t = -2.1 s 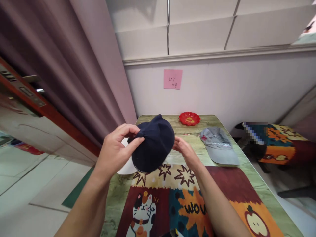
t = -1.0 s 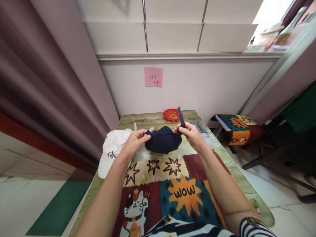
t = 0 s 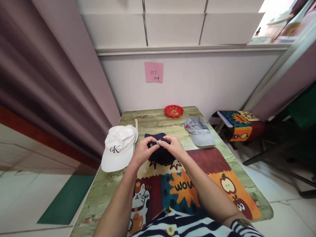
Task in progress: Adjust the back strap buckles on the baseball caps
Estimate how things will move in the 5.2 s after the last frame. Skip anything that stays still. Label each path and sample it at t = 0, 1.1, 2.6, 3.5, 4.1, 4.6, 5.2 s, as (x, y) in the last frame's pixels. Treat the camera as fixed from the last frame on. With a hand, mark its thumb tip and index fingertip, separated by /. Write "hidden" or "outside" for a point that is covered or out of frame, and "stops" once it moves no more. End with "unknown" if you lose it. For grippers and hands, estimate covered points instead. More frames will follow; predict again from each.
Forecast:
left hand: (159, 145)/(157, 144) (154, 141)/(152, 142) (157, 144)/(155, 144) (161, 145)/(158, 143) (154, 145)/(152, 143) (156, 149)/(154, 146) (152, 151)/(150, 150)
right hand: (159, 142)/(160, 144) (163, 137)/(162, 141) (163, 145)/(163, 148) (166, 144)/(165, 146) (167, 146)/(166, 147) (163, 149)/(161, 150) (169, 144)/(165, 145)

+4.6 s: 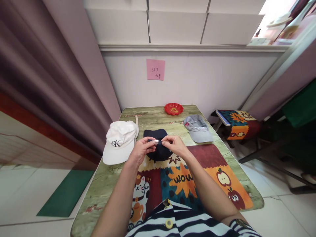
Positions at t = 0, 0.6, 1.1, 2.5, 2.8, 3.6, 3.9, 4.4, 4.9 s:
navy baseball cap: (158, 145) (158, 147) (155, 148) (162, 157) (162, 158) (163, 157) (163, 157) (162, 157) (161, 152)
left hand: (157, 142)/(155, 140) (153, 144)/(151, 143) (149, 145)/(147, 144) (159, 156)/(158, 154) (159, 158)/(158, 155) (156, 156)/(154, 155) (156, 159)/(155, 157) (153, 157)/(151, 156) (140, 158)/(140, 146)
right hand: (163, 143)/(161, 144) (169, 138)/(165, 140) (158, 151)/(160, 144) (164, 154)/(163, 153) (162, 153)/(160, 154) (173, 146)/(171, 148) (172, 153)/(171, 154) (174, 152)/(173, 153) (183, 151)/(178, 141)

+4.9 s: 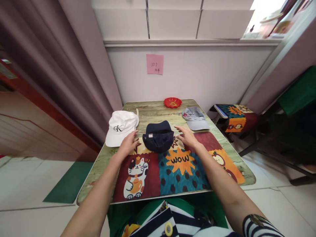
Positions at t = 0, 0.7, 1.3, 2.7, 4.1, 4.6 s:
navy baseball cap: (159, 137) (159, 132) (161, 133) (184, 101) (196, 117) (196, 117)
left hand: (139, 141)/(139, 132) (145, 131)/(145, 130) (146, 127)/(145, 129) (149, 136)/(147, 134) (151, 138)/(150, 136) (152, 139)/(151, 138)
right hand: (179, 136)/(174, 127) (175, 127)/(171, 124) (177, 124)/(179, 127) (192, 110)/(193, 110) (203, 127)/(205, 128) (181, 129)/(182, 133)

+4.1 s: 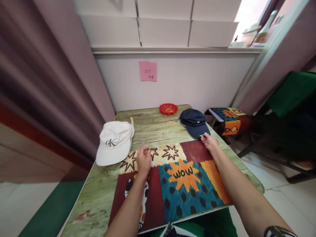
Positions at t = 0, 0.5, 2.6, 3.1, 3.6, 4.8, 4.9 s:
white CK baseball cap: (115, 142) (115, 142) (164, 145) (164, 146) (167, 149) (165, 146) (165, 147)
left hand: (149, 151)/(149, 149) (151, 151)/(150, 150) (154, 134)/(151, 135) (140, 141)/(154, 134) (151, 139)/(161, 134) (150, 141)/(155, 136) (150, 142)/(154, 137)
right hand: (203, 133)/(206, 135) (182, 138)/(183, 142) (173, 137)/(164, 137) (176, 136)/(163, 138) (183, 133)/(166, 133) (177, 133)/(170, 133) (177, 135)/(173, 134)

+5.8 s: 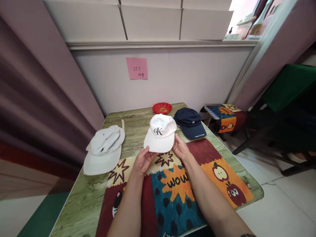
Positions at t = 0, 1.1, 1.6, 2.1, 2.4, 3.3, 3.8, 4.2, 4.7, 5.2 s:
white CK baseball cap: (160, 133) (159, 120) (149, 137) (148, 140) (152, 141) (157, 142) (153, 143) stops
left hand: (150, 147)/(151, 144) (151, 145)/(149, 142) (133, 144)/(142, 138) (144, 147)/(138, 138) (151, 147)/(149, 140) (147, 144)/(141, 134) (152, 146)/(150, 142) (151, 154)/(153, 148) (149, 147)/(149, 143) (154, 148)/(156, 144)
right hand: (174, 134)/(173, 133) (169, 139)/(171, 136) (173, 137)/(174, 136) (172, 135)/(168, 136) (168, 139)/(160, 145) (161, 147)/(160, 147) (164, 144)/(163, 142) (171, 138)/(172, 138) (165, 140)/(163, 143) (160, 145)/(159, 148)

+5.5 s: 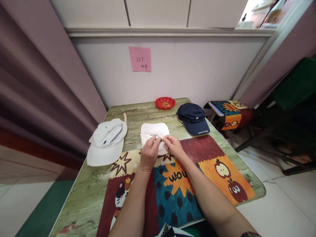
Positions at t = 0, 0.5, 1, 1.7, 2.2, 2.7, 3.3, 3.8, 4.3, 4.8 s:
left hand: (159, 144)/(161, 139) (159, 143)/(159, 143) (151, 140)/(150, 139) (153, 140)/(152, 139) (154, 141)/(153, 139) (154, 141)/(153, 139) (158, 142)/(157, 140) (159, 143)/(158, 140) (154, 141)/(154, 139) (142, 138)/(140, 138)

